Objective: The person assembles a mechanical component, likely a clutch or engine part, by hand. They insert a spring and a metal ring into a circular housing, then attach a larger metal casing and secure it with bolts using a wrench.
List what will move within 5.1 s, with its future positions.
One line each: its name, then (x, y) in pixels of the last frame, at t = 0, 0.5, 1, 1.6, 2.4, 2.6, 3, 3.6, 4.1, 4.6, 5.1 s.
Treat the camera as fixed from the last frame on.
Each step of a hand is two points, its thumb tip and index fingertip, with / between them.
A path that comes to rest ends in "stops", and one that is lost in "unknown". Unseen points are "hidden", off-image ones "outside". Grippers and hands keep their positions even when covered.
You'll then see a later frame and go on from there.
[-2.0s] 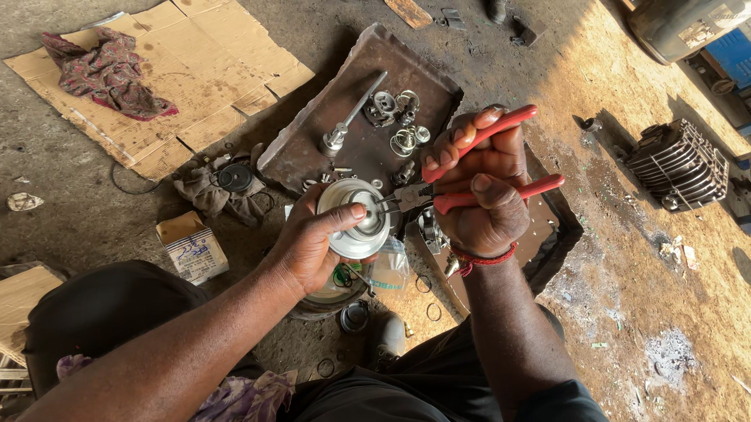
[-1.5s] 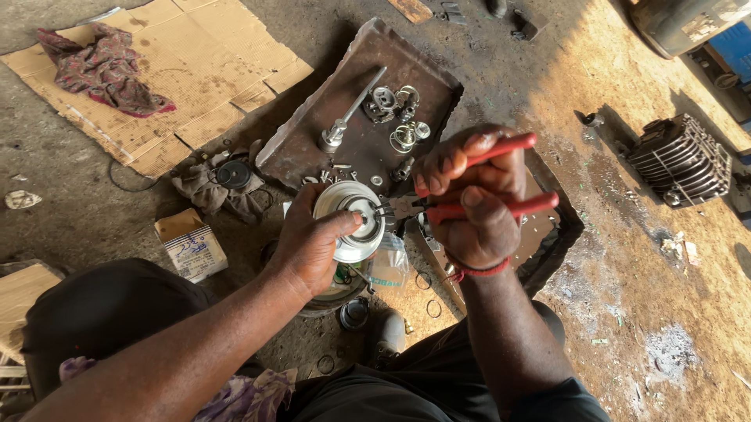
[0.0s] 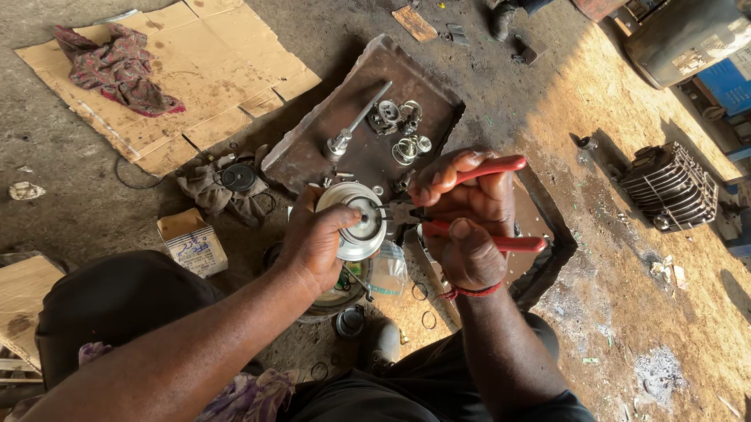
round silver piston: (352, 220) (349, 215) (350, 216) (352, 216) (314, 177) (317, 176) (329, 186) (380, 220) (371, 217) (342, 201) (337, 212)
red-handled circlip pliers: (448, 211) (454, 201) (460, 208) (519, 237) (401, 220) (392, 224) (409, 212) stops
small green grease sachet: hidden hidden hidden hidden (363, 273) (363, 273) (363, 273) (363, 273) (363, 273) (368, 263) (372, 253)
left hand: (352, 214)/(341, 192) (348, 212)/(338, 189) (314, 170)/(345, 180) (298, 173)/(347, 178) (322, 160)/(300, 146) (323, 160)/(306, 150) (333, 163)/(321, 153) (365, 184)/(366, 194) (376, 202)/(367, 197) (352, 201)/(337, 184) (352, 212)/(331, 195)
right hand: (459, 230)/(464, 170) (458, 230)/(476, 126) (486, 209)/(528, 98) (533, 256)/(573, 232) (395, 210)/(400, 215) (394, 214)/(398, 218) (389, 187)/(389, 179) (392, 245)/(392, 215) (392, 225)/(384, 221) (361, 274)/(359, 264) (376, 249)/(375, 249)

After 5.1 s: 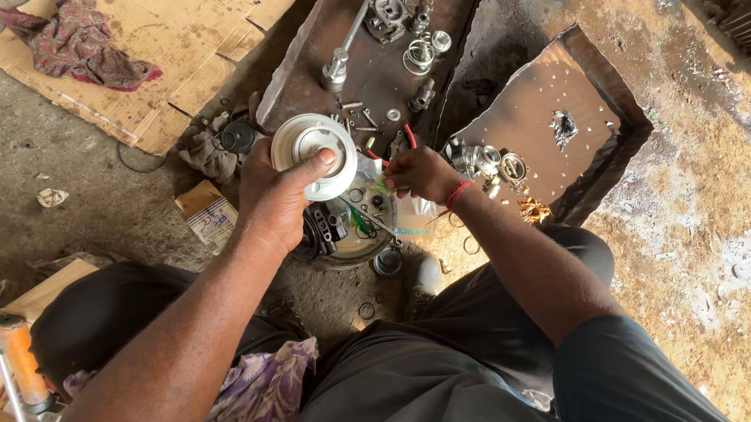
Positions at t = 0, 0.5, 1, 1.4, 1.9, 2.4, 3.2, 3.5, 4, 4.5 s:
round silver piston: (315, 157) (317, 158) (345, 172) (355, 179) (359, 180) (356, 184) (347, 170) (351, 174) (359, 168) (365, 166)
small green grease sachet: (385, 185) (384, 156) (386, 154) (387, 151) (383, 146) (388, 167) hidden hidden hidden hidden
left hand: (329, 155)/(305, 135) (336, 162)/(302, 141) (362, 191)/(332, 159) (371, 203)/(346, 159) (373, 205)/(351, 163) (373, 206)/(349, 166) (359, 188)/(334, 157) (352, 181)/(340, 154) (363, 179)/(351, 143) (358, 184)/(350, 137)
right hand: (388, 181)/(387, 179) (392, 159)/(392, 155) (398, 149)/(388, 148) (394, 145)/(394, 149) (385, 146)/(394, 152) (382, 164)/(387, 160) (371, 188)/(367, 121) (351, 202)/(353, 144) (360, 199)/(378, 122) (375, 189)/(393, 108)

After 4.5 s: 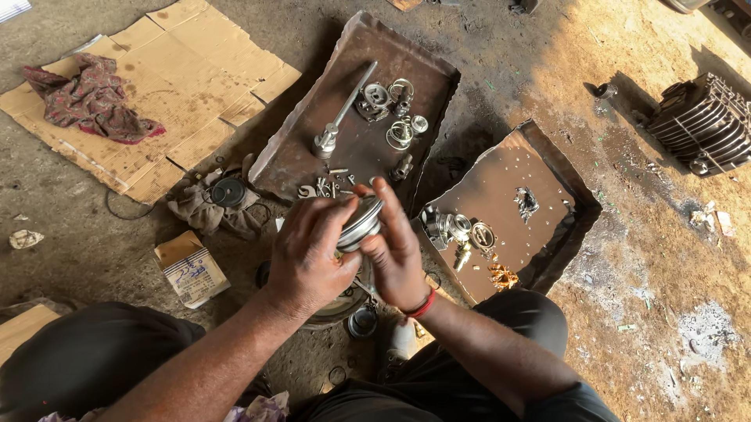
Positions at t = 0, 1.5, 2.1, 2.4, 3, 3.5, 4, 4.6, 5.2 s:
round silver piston: (359, 223) (343, 219) (340, 218) (347, 219) (341, 224) (317, 217) (262, 175) (264, 160) (262, 163)
left hand: (351, 239)/(349, 199) (355, 240)/(335, 197) (351, 232)/(335, 196) (354, 236)/(342, 202) (356, 233)/(336, 211) (330, 227)/(301, 200) (272, 185)/(240, 158) (274, 168)/(252, 149) (272, 172)/(252, 158)
right hand: (367, 241)/(383, 180) (372, 254)/(373, 186) (349, 263)/(363, 207) (379, 213)/(341, 210) (345, 252)/(348, 214) (357, 238)/(339, 249) (406, 199)/(405, 198) (361, 215)/(362, 212) (369, 201)/(379, 169)

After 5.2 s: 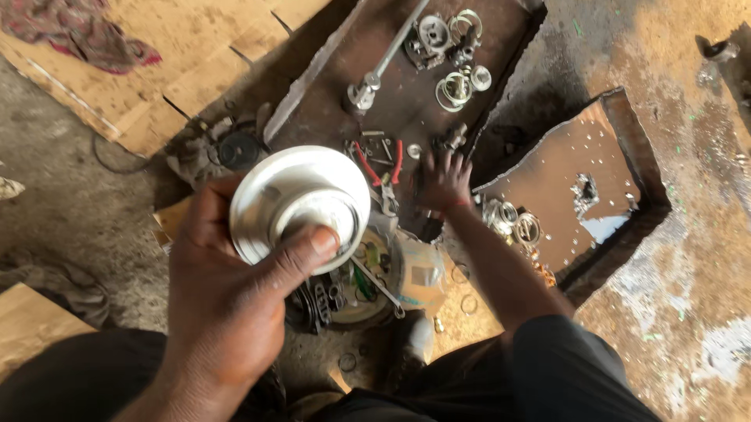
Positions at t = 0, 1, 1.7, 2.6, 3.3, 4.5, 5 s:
round silver piston: (300, 210) (452, 328) (470, 348) (483, 349) (452, 311) (397, 226) (415, 234)
round metal housing with four bolt ears: (425, 202) (554, 371) (472, 326) (524, 380) (474, 336) (407, 235) (427, 244)
left hand: (320, 235)/(281, 193) (460, 376)/(429, 269) (476, 368)/(464, 286) (476, 377)/(490, 316) (433, 308)/(385, 209) (392, 232)/(370, 212) (413, 244)/(398, 223)
right hand: (408, 182)/(427, 144) (619, 366)/(479, 220) (524, 320)/(447, 265) (574, 402)/(493, 245) (532, 334)/(454, 262) (426, 236)/(417, 217) (436, 221)/(431, 204)

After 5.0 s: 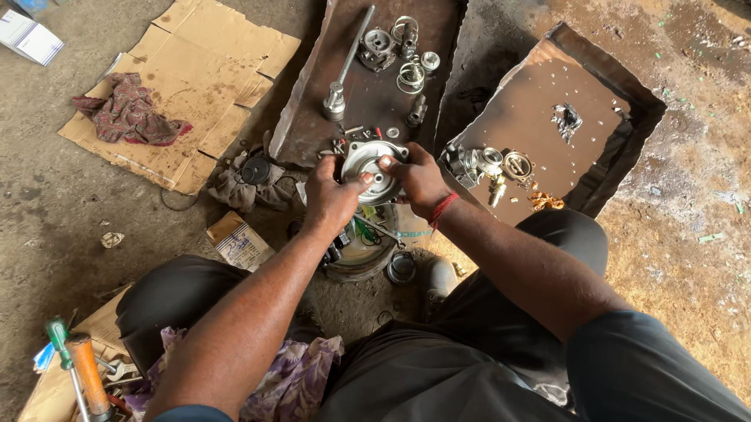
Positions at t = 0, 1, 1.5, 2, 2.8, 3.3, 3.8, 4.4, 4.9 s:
round silver piston: (372, 172) (321, 178) (265, 135) (162, 134) (185, 152) (186, 161) (123, 253) (98, 298) (80, 291)
round metal housing with four bolt ears: (372, 170) (318, 168) (262, 126) (171, 136) (188, 156) (184, 165) (9, 311) outside outside
large coil spring: (411, 77) (411, 77) (411, 77) (411, 77) (386, 108) (375, 129) (433, 156) (104, 287) (96, 268)
left hand: (368, 177)/(355, 166) (311, 178)/(314, 161) (256, 160)/(252, 149) (222, 164)/(219, 154) (215, 171)/(215, 163) (199, 200)/(199, 182) (226, 195)/(242, 174) (162, 204)/(246, 168) (215, 201)/(257, 181)
right hand: (381, 156)/(385, 153) (375, 151)/(356, 152) (384, 192)/(384, 183) (405, 130)/(409, 123) (407, 99)/(403, 98) (399, 132)/(394, 127) (455, 123)/(457, 112) (269, 240)/(264, 221) (268, 237)/(258, 214)

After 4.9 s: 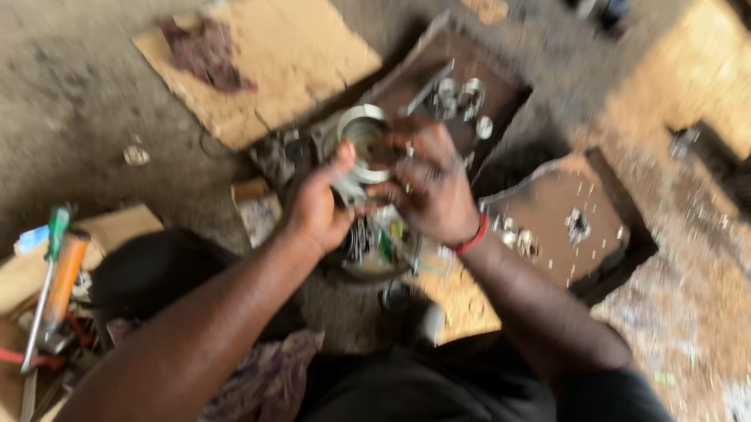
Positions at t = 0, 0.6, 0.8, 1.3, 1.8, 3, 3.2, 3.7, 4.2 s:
round silver piston: (364, 152) (285, 91) (264, 97) (410, 169) (430, 204) (420, 221) stops
round metal housing with four bolt ears: (361, 164) (288, 99) (272, 104) (415, 165) (433, 201) (429, 214) stops
large coil spring: (365, 141) (283, 92) (259, 96) (409, 169) (430, 203) (421, 220) stops
dark metal valve casing: (354, 234) (354, 234) (354, 234) (354, 234) (354, 234) (362, 203) (406, 166) (400, 120) (338, 56)
left hand: (338, 142)/(367, 141) (189, 104)/(304, 95) (179, 113)/(292, 102) (360, 125)/(415, 141) (405, 173)/(378, 163) (361, 197)/(337, 182) (385, 187)/(366, 153) (398, 173)/(382, 104) (350, 97)/(346, 58)
right hand: (372, 192)/(378, 168) (449, 180)/(449, 169) (448, 200)/(445, 187) (452, 156)/(430, 163) (457, 198)/(443, 199) (445, 198)/(446, 193) (431, 210)/(426, 157) (405, 182)/(387, 69) (425, 120)/(421, 116)

